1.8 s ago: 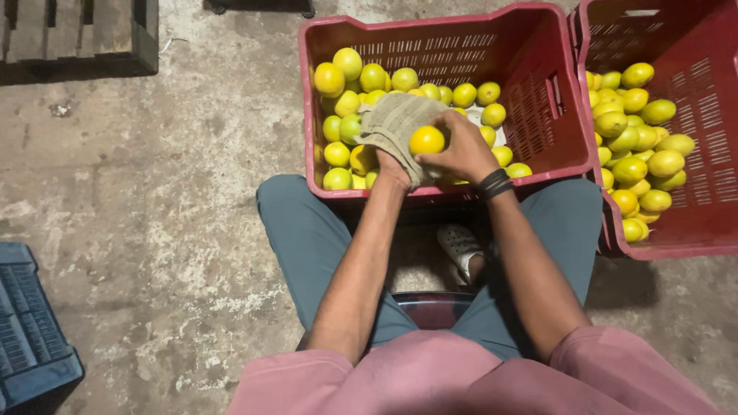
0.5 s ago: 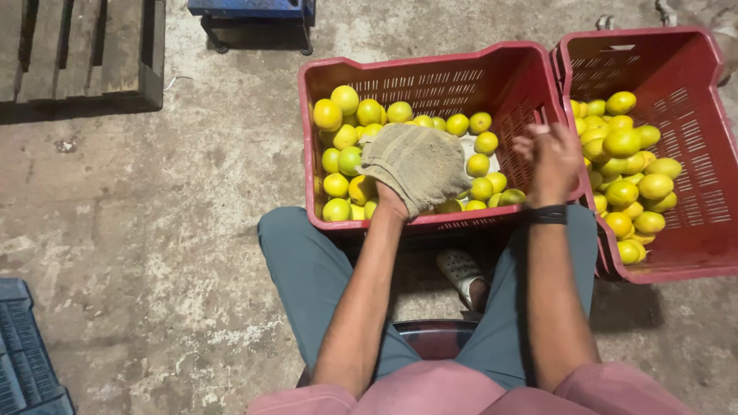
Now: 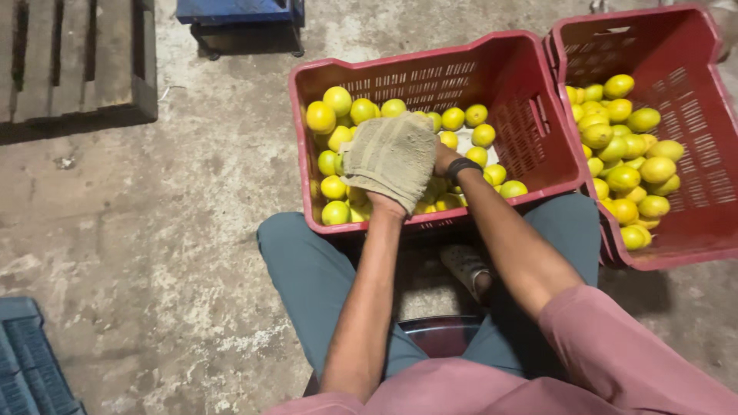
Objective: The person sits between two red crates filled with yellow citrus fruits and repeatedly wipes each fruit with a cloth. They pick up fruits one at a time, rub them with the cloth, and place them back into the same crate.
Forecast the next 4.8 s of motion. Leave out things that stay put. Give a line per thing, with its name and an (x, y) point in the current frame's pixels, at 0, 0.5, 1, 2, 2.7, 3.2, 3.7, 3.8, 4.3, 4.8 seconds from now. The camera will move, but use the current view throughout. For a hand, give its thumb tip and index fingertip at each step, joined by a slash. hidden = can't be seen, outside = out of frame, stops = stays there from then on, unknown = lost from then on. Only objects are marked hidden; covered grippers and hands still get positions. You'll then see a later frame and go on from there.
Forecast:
yellow citrus fruit: hidden hidden (480, 118) (403, 171) (407, 164) (406, 162) (404, 162) (406, 174) (415, 156) (409, 161)
left hand: (368, 159)/(393, 140) (367, 159)/(393, 140) (362, 159)/(392, 139) (363, 157)/(389, 138) (365, 156)/(396, 138) (367, 152)/(401, 136) (373, 153)/(402, 138) (367, 155)/(396, 136) (382, 149)/(411, 136) (377, 146)/(413, 134)
right hand: (417, 159)/(419, 144) (415, 140)/(420, 122) (463, 124)/(495, 110) (403, 190)/(404, 154) (405, 184)/(409, 150) (417, 159)/(425, 139) (404, 181)/(413, 145) (410, 189)/(419, 157) (414, 174)/(423, 136) (429, 148)/(426, 139)

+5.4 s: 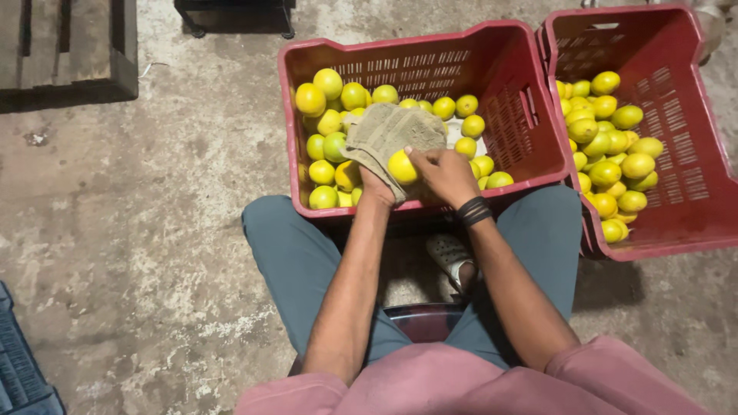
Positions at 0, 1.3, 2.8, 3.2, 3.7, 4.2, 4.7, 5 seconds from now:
yellow citrus fruit: (404, 166) (408, 143) (407, 149) (406, 156) (407, 144) (409, 156) (404, 143) (399, 157)
right hand: (410, 157)/(424, 170) (410, 160)/(414, 125) (403, 155)/(414, 132) (426, 135)/(430, 124) (400, 159)/(413, 128) (433, 133)/(431, 139) (401, 161)/(416, 124) (406, 155)/(410, 155)

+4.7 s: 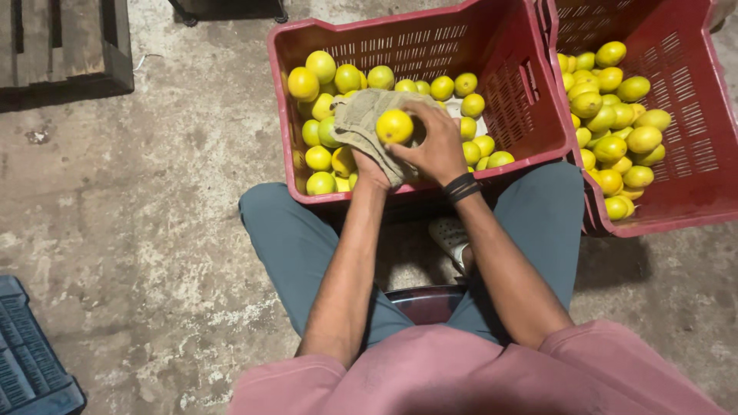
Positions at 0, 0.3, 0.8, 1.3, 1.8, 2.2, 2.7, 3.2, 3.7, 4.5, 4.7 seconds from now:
yellow citrus fruit: (394, 127) (390, 141) (419, 140) (582, 75) hidden hidden hidden hidden hidden hidden hidden
yellow-green citrus fruit: hidden hidden hidden hidden hidden (438, 91) (394, 124) (396, 126) (389, 147) (400, 155) (389, 136)
left hand: (357, 116)/(384, 97) (357, 116)/(389, 102) (348, 122)/(382, 98) (335, 131)/(357, 104) (340, 137)/(357, 113) (344, 130)/(368, 108) (360, 123)/(382, 105) (373, 120)/(392, 98) (357, 126)/(383, 109) (354, 128)/(384, 109) (355, 119)/(386, 107)
right hand: (392, 145)/(406, 107) (397, 139)/(402, 139) (413, 154)/(422, 122) (537, 95)/(565, 75) (395, 149)/(394, 138) (430, 109)/(447, 86) (386, 141)/(403, 106) (402, 114)/(408, 104) (389, 151)/(389, 133) (392, 160)/(397, 134) (406, 118)/(412, 102)

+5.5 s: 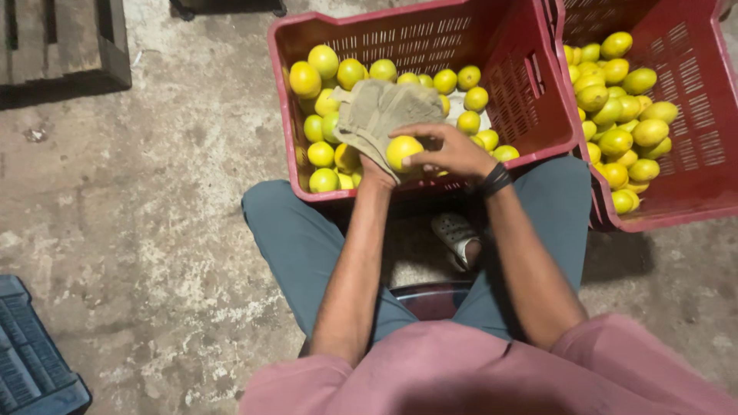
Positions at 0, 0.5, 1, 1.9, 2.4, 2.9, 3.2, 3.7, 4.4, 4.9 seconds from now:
beige wiping cloth: (384, 119) (373, 121) (376, 126) (373, 130) (379, 119) (378, 122) (373, 121) (372, 124) (371, 127) (377, 123)
yellow-green citrus fruit: (404, 153) (405, 121) (404, 119) (401, 116) (402, 136) (412, 132) (402, 132) (408, 132) (406, 127) (401, 147)
right hand: (409, 160)/(396, 133) (399, 139)/(408, 106) (420, 107)/(420, 98) (407, 129)/(414, 99) (412, 119)/(419, 136) (409, 129)/(424, 133) (414, 133)/(426, 120) (404, 151)/(417, 115) (411, 129)/(416, 105) (403, 139)/(403, 143)

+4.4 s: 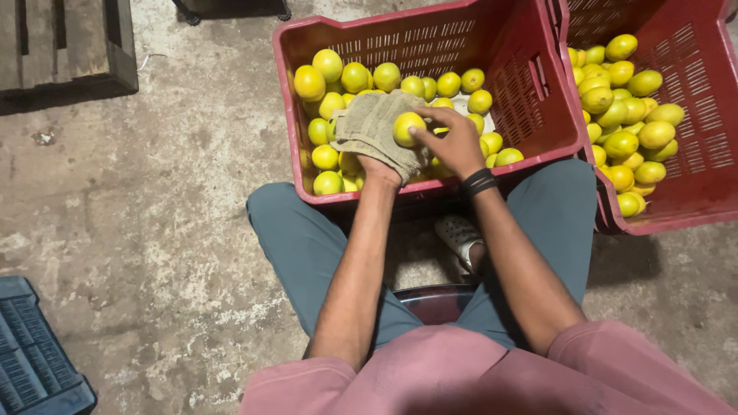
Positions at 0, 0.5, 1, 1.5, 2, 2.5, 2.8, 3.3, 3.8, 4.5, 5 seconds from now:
beige wiping cloth: (374, 129) (380, 125) (374, 128) (376, 125) (373, 128) (374, 129) (372, 129) (382, 125) (398, 128) (384, 123) (383, 122)
yellow-green citrus fruit: (408, 129) (403, 148) (411, 127) (403, 142) (410, 137) (407, 122) (408, 123) (422, 135) (637, 75) (652, 108) (652, 108)
left hand: (358, 118)/(389, 97) (358, 123)/(403, 113) (360, 121)/(388, 100) (357, 120)/(395, 104) (358, 123)/(394, 106) (357, 120)/(393, 101) (360, 119)/(387, 101) (365, 120)/(396, 102) (361, 121)/(395, 100) (355, 128)/(385, 106) (348, 126)/(378, 101)
right hand: (413, 131)/(418, 107) (405, 140)/(405, 145) (404, 144)/(417, 107) (413, 145)/(408, 127) (402, 149)/(413, 119) (410, 126)/(420, 104) (405, 136)/(412, 106) (417, 155)/(420, 116) (498, 88)/(512, 62) (432, 160)/(432, 147) (449, 102)/(468, 83)

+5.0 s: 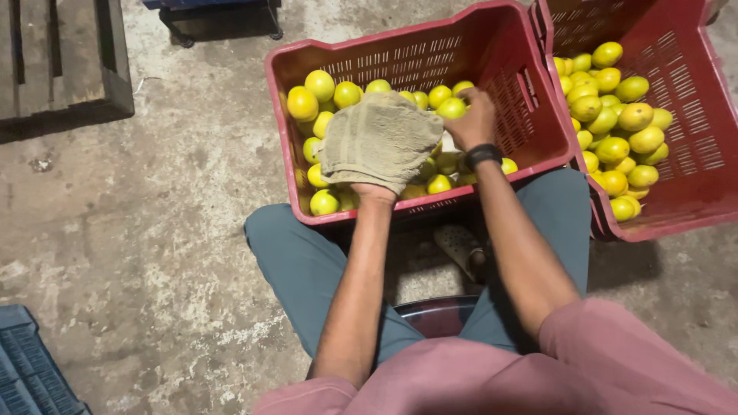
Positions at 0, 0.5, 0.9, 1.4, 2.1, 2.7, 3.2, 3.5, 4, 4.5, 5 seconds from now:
green citrus fruit: (452, 110) (388, 150) (398, 165) (402, 157) (403, 156) (403, 145) (403, 159) (402, 156) (402, 139) (404, 168) (396, 146)
left hand: (344, 146)/(372, 120) (356, 144)/(378, 123) (361, 140)/(389, 122) (361, 142)/(381, 121) (362, 144)/(387, 127) (362, 143)/(387, 124) (367, 139)/(395, 122) (361, 142)/(389, 124) (362, 138)/(388, 119) stops
right hand: (443, 117)/(461, 98) (393, 173)/(388, 136) (395, 156)/(407, 170) (394, 173)/(397, 136) (399, 175)/(398, 137) (398, 169)/(403, 126) (405, 155)/(412, 130) (390, 169)/(392, 136) (398, 157)/(411, 122) (398, 180)/(404, 150) (393, 167)/(396, 126)

